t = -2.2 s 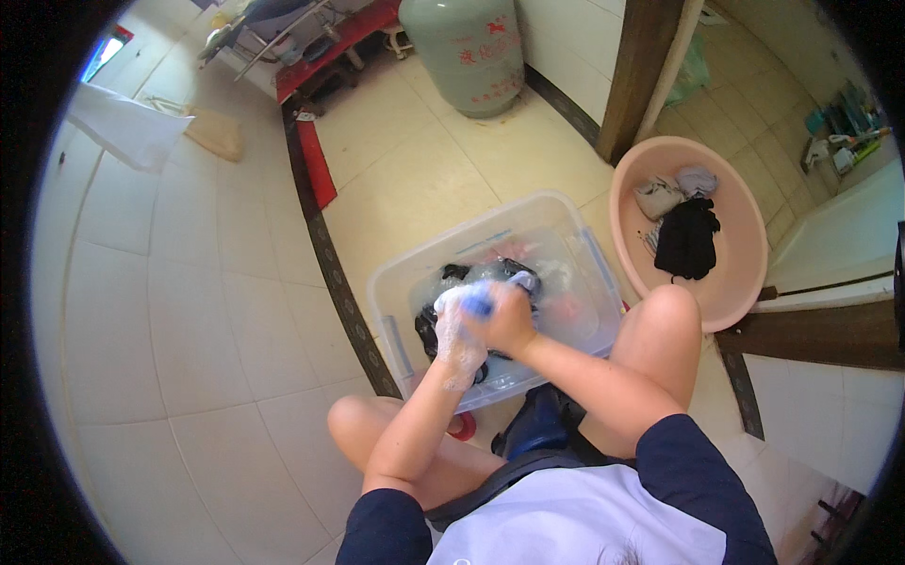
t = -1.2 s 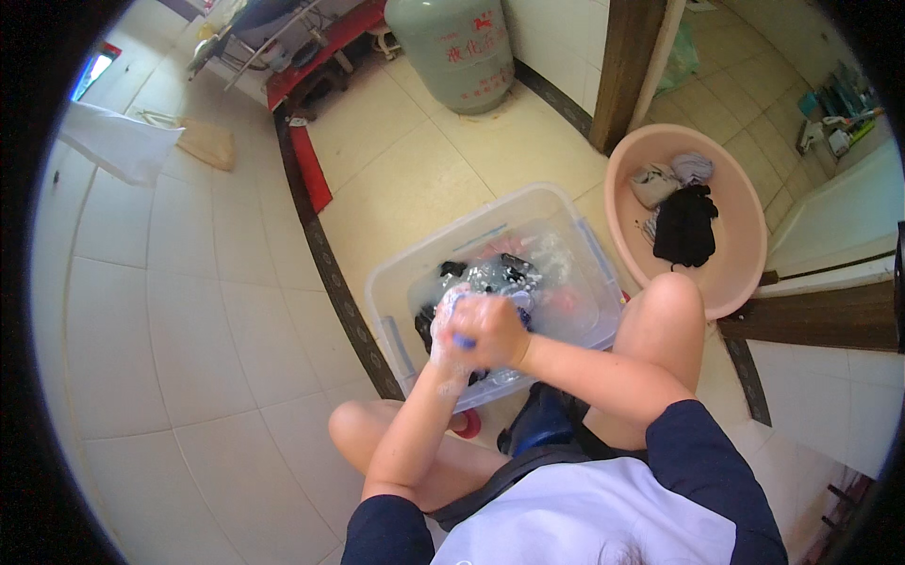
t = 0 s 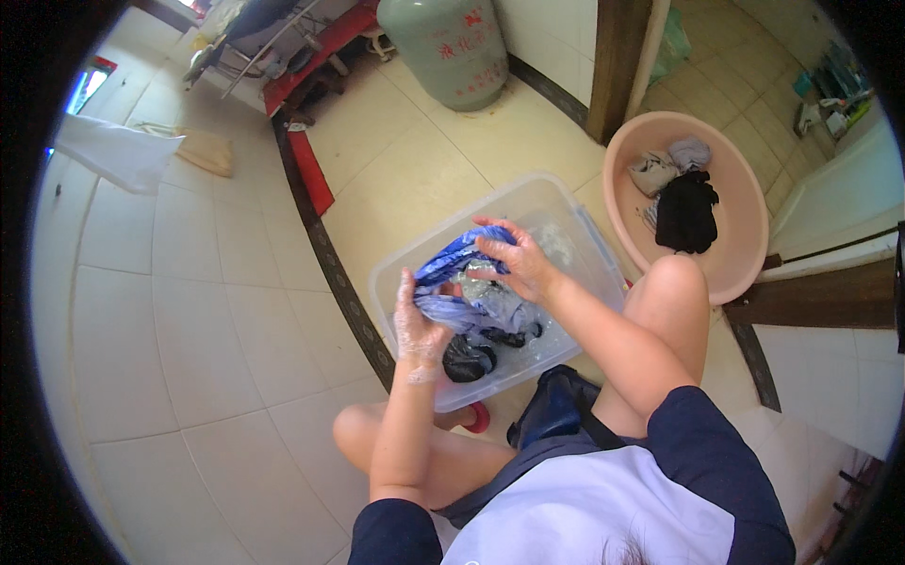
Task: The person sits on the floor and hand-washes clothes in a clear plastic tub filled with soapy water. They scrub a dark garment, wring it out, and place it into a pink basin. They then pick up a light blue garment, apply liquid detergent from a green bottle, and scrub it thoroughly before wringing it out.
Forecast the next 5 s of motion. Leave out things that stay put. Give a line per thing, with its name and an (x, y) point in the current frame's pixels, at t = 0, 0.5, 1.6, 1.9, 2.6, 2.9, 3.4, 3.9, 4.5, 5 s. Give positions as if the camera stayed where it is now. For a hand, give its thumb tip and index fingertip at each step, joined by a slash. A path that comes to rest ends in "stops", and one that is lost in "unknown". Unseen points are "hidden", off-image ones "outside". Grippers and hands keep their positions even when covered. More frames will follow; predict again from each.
light blue printed garment: (467, 282) (479, 299) (476, 311) (480, 296) (477, 296) (470, 288) (477, 303) (462, 285) (481, 286) (477, 279)
left hand: (408, 271)/(430, 272) (467, 277)/(485, 275) (467, 276)/(479, 286) (444, 270)/(470, 267) (417, 263)/(432, 271) (430, 274)/(448, 276) (454, 266)/(483, 269) (444, 257)/(465, 254) (443, 262)/(461, 255) (488, 281)/(465, 264)
right hand: (479, 243)/(475, 232) (459, 275)/(470, 272) (458, 312)/(479, 309) (470, 266)/(488, 263) (496, 326)/(490, 298) (470, 319)/(469, 267) (467, 306)/(475, 285) (472, 276)/(483, 276) (488, 253)/(485, 268) (488, 267)/(482, 253)

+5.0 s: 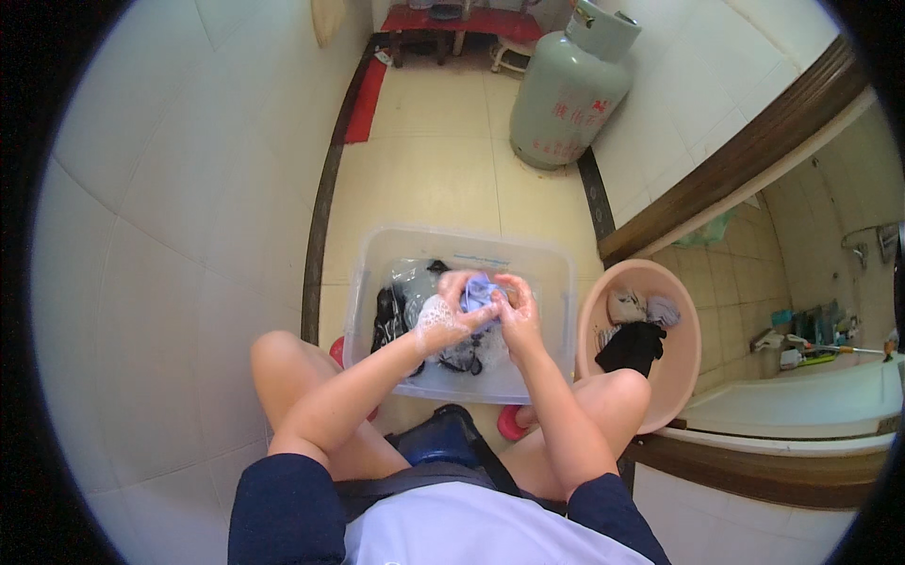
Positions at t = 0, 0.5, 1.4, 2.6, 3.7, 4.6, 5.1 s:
light blue printed garment: (478, 297) (458, 300) (473, 332) (465, 312) (485, 311) (472, 327) (471, 332)
left hand: (491, 304)/(474, 278) (461, 273)/(454, 273) (476, 310)/(489, 319) (455, 272)/(462, 274) (490, 309)/(478, 294) (483, 299)/(486, 318) (492, 301)/(473, 295)
right hand: (492, 293)/(494, 279) (472, 326)/(472, 303) (476, 318)/(479, 325) (491, 290)/(486, 292) (518, 303)/(517, 300) (461, 326)/(471, 338) (489, 325)/(494, 323)

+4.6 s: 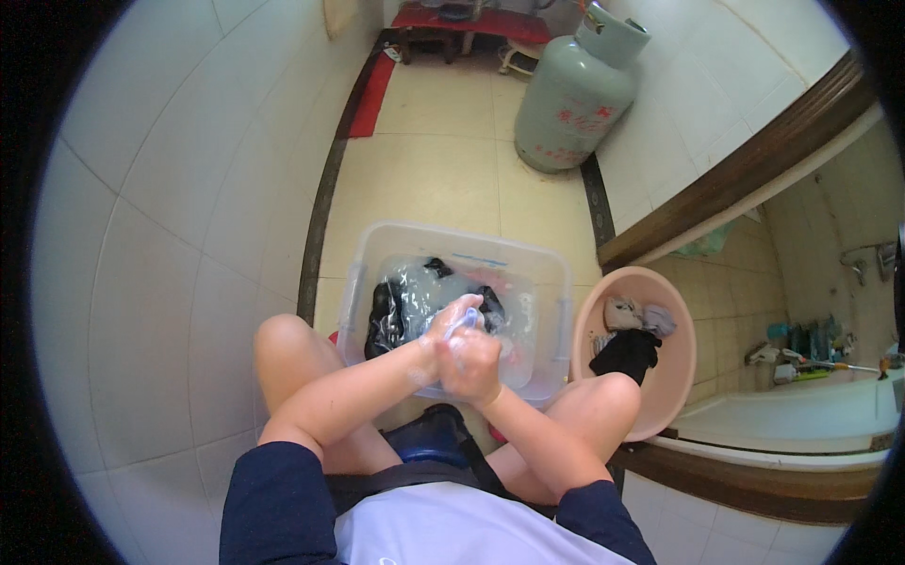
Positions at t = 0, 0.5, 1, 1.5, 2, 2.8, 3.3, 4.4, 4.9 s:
left hand: (479, 298)/(481, 317) (488, 300)/(469, 293) (471, 287)/(483, 293) (478, 294)/(489, 309) (483, 287)/(484, 293) (488, 301)/(504, 308) (493, 294)/(496, 269) (479, 278)/(484, 294) (471, 256)/(482, 264)
right hand: (456, 323)/(465, 336) (484, 324)/(489, 322) (464, 317)/(474, 309) (467, 309)/(479, 313) (483, 311)/(489, 289) (480, 310)/(484, 307) (471, 328)/(474, 294) (460, 321)/(464, 326) (475, 311)/(480, 293)

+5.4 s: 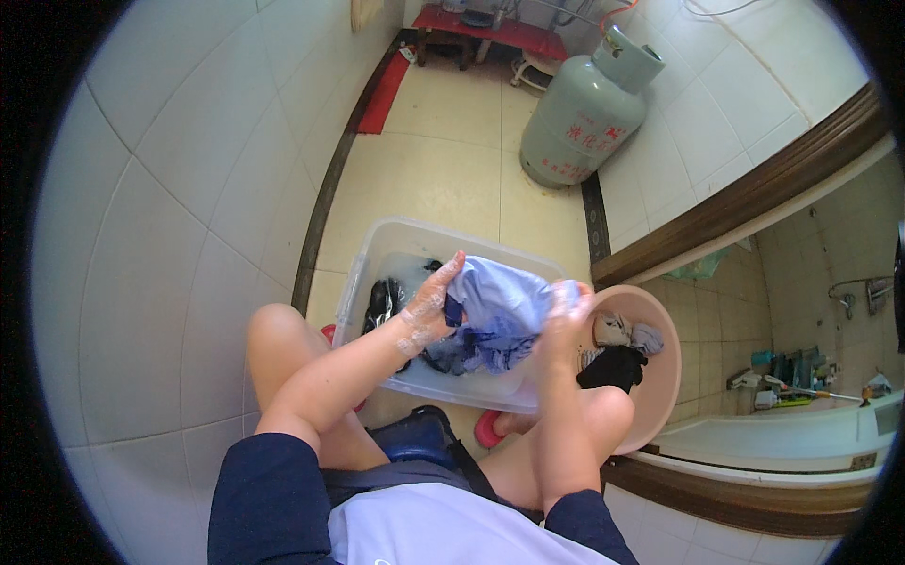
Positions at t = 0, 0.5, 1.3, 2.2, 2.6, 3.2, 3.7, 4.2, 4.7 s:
light blue printed garment: (499, 308) (480, 329) (492, 334) (485, 331) (495, 317) (515, 323) (484, 331) (472, 315) (507, 318)
left hand: (464, 257)/(487, 272) (485, 298)/(493, 314) (489, 295)/(494, 301) (489, 286)/(489, 295) (471, 295)/(473, 292) (480, 324)/(481, 315) (484, 302)/(489, 309) (465, 248)/(482, 267) (463, 331)/(454, 312)
right hand: (558, 285)/(563, 281) (461, 332)/(469, 330) (522, 288)/(522, 287) (504, 294)/(513, 270) (543, 304)/(542, 294) (566, 306)/(571, 284) (473, 315)/(481, 313) (488, 303)/(509, 283) (543, 302)/(538, 275)

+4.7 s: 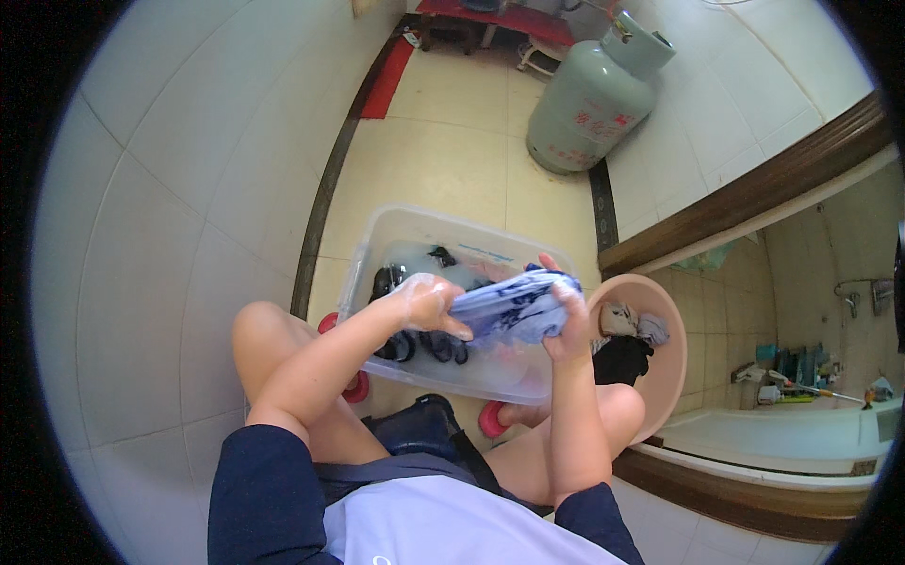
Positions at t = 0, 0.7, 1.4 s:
light blue printed garment: (512, 308) (478, 324) (450, 309)
left hand: (467, 321)/(458, 301) (482, 285)/(492, 298) (423, 237)/(432, 237)
right hand: (549, 292)/(544, 264) (481, 297)/(489, 303) (470, 336)/(496, 306)

